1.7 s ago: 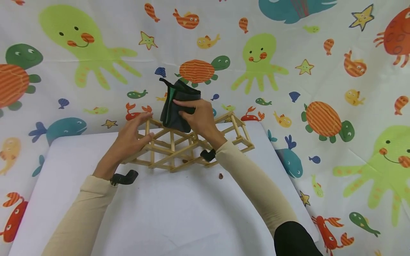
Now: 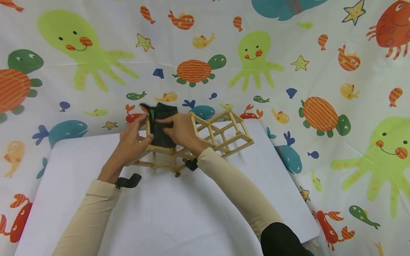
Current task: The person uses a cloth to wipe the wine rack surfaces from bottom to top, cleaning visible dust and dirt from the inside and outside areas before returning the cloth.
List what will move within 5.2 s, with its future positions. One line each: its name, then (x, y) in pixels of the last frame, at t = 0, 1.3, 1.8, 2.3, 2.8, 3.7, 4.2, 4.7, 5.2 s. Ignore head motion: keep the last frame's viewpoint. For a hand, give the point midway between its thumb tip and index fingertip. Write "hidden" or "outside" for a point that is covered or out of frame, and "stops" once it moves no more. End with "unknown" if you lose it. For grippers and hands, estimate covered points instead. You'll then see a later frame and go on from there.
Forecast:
dark folded cloth with green trim: (163, 125) (130, 125) (129, 105) (138, 94) (210, 91) (235, 125) (218, 133) (213, 132) (221, 134)
left hand: (145, 125) (122, 158) (121, 156) (123, 158) (121, 154) (144, 120) (140, 121) stops
right hand: (156, 123) (126, 125) (121, 112) (133, 96) (206, 93) (237, 127) (212, 138) (207, 133) (221, 133)

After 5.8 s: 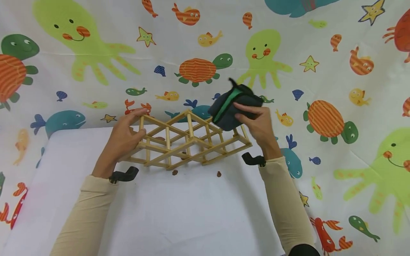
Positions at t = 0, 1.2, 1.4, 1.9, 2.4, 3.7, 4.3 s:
dark folded cloth with green trim: (233, 107) (183, 136) (180, 134) (190, 139) (211, 115) (153, 131) (147, 134)
left hand: (141, 120) (141, 118) (141, 118) (142, 118) (143, 118) (119, 146) (120, 146)
right hand: (231, 111) (177, 134) (175, 132) (187, 138) (205, 112) (145, 138) (140, 138)

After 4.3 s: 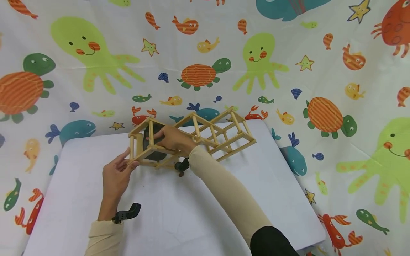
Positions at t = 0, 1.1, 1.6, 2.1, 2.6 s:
dark folded cloth with green trim: (154, 141) (164, 137) (175, 121) (186, 159) hidden
right hand: (148, 144) (157, 134) (174, 120) (189, 157) unknown

